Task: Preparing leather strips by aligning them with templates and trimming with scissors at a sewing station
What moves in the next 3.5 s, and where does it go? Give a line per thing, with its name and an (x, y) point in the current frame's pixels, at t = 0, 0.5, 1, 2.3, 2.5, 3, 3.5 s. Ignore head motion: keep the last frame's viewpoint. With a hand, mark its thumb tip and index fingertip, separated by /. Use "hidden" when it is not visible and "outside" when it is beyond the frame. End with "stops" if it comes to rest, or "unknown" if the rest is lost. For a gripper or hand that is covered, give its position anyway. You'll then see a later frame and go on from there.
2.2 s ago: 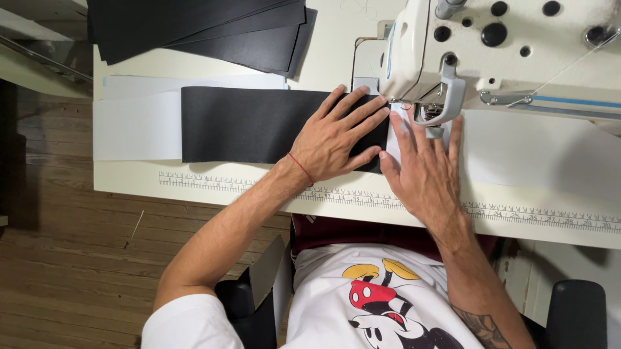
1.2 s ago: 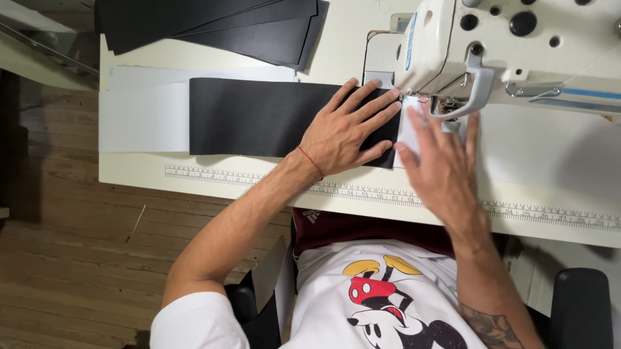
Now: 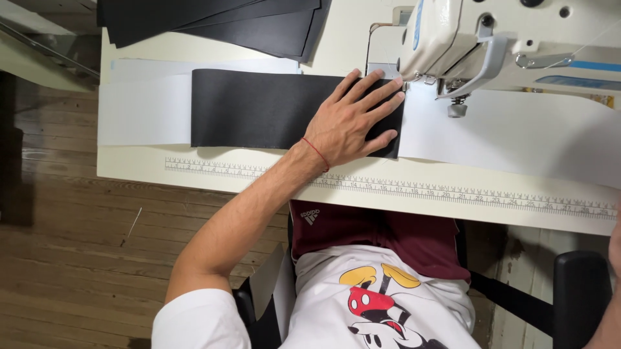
black leather strip with white end panels: (296, 111) (295, 112) (297, 113) (299, 98) (299, 95) (298, 90) (300, 88)
left hand: (397, 134)/(405, 94) (392, 135)/(401, 96) (395, 135)/(401, 94) (398, 119)/(394, 83) (400, 115)/(392, 82) (400, 107)/(399, 68) (399, 106)/(403, 68)
right hand: (606, 195)/(600, 189) (603, 193)/(585, 193) (498, 171)/(507, 143) (410, 124)/(421, 93) (411, 121)/(420, 93) (413, 116)/(428, 104) (404, 145)/(413, 110)

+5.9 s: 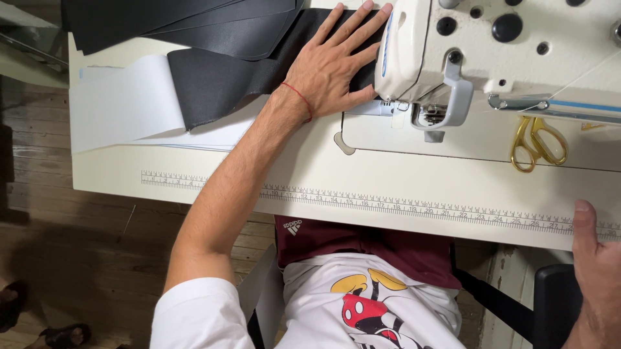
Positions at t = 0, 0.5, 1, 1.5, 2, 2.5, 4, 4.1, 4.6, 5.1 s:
black leather strip with white end panels: (277, 66) (278, 67) (276, 62) (276, 80) (258, 95) (264, 116) (225, 149) (227, 151) (228, 157) (200, 141)
gold-handled scissors: (531, 126) (531, 126) (531, 126) (526, 134) (454, 220) (307, 144) (220, 174) (232, 165) (232, 130) (423, 225)
left hand: (383, 86)/(393, 39) (384, 81)/(397, 33) (379, 88)/(394, 40) (385, 26)/(390, 10) outside (247, 46)/(239, 50) (236, 77)/(219, 88) (230, 78)/(219, 84) (223, 79)/(217, 88) (361, 240)/(352, 232)

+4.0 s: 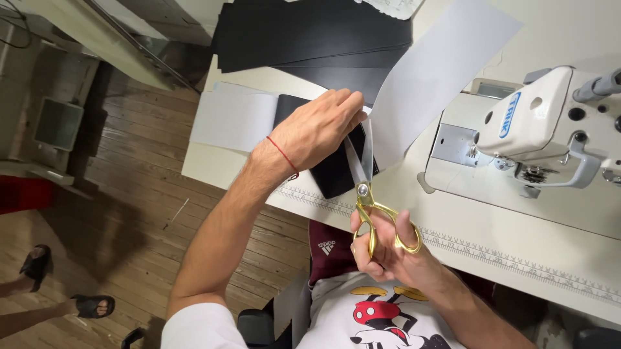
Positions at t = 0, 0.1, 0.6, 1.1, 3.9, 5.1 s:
black leather strip with white end panels: (325, 170) (328, 172) (333, 177) (314, 160) (417, 157) (357, 153)
gold-handled scissors: (364, 191) (369, 186) (374, 160) (502, 276) hidden outside
left hand: (363, 117)/(346, 122) (359, 117)/(348, 120) (363, 118)/(353, 124) (440, 273)/(430, 265) (258, 114)/(243, 106) (440, 222)/(464, 198)
right hand: (407, 212)/(354, 232) (411, 207)/(352, 224) (383, 188)/(341, 186) (492, 310)/(471, 285) unknown

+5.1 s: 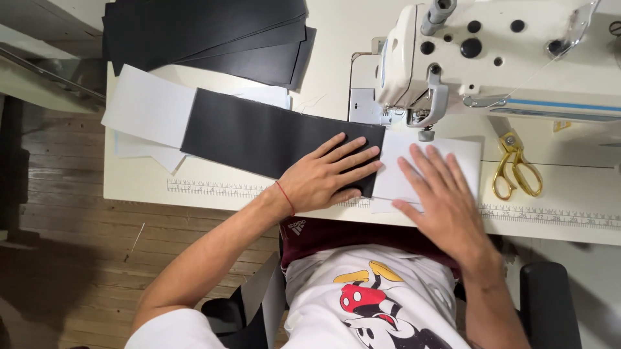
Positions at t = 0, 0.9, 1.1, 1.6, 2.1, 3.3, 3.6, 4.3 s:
black leather strip with white end panels: (283, 142) (283, 147) (283, 147) (282, 146) (283, 145) (285, 133) (286, 130) (287, 128)
left hand: (365, 191)/(380, 163) (363, 187)/(378, 156) (363, 188)/(379, 156) (369, 183)/(385, 155) (371, 181)/(385, 153) (375, 146)/(373, 75) (378, 115)/(362, 67) (385, 152)/(387, 117)
right hand: (389, 203)/(398, 158) (565, 178)/(528, 184) (456, 201)/(445, 185) (387, 179)/(387, 180) (371, 201)/(389, 170) (379, 171)/(385, 135) (380, 168)/(385, 132) (377, 164)/(384, 128)

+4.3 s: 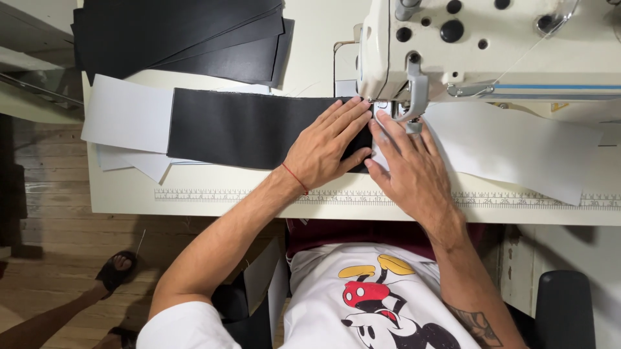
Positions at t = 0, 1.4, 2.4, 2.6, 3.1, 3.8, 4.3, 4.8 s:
metal mate cup with straw: hidden hidden (105, 27) (105, 27) (105, 27) (105, 27) (57, 22) (17, 26)
left hand: (375, 149)/(374, 113) (113, 211)/(116, 209) (98, 152)/(36, 149) (125, 120)/(52, 106) (149, 95)/(87, 86) (114, 44)/(40, 15) (120, 39)/(87, 4) (124, 51)/outside
right hand: (366, 162)/(372, 125) (454, 205)/(458, 186) (567, 231)/(559, 251) (564, 232)/(558, 250) (568, 224)/(558, 242) (572, 221)/(559, 233) (567, 208)/(559, 218) (529, 225)/(522, 218)

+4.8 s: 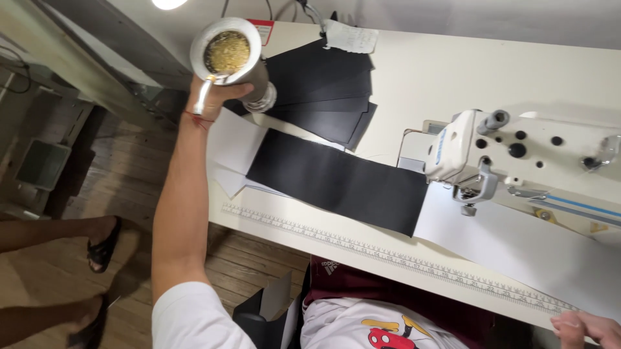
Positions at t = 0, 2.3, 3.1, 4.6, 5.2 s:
metal mate cup with straw: (240, 68) (333, 270) (306, 276) (408, 48) (405, 62)
left hand: (251, 89)/(232, 50) outside (300, 319)/(276, 286) (425, 48)/(402, 14) (411, 206)/(415, 187)
right hand: (557, 327)/(550, 319) (412, 328)/(420, 338) (388, 334)/(399, 333) (425, 231)/(426, 211) (416, 229)/(422, 209)

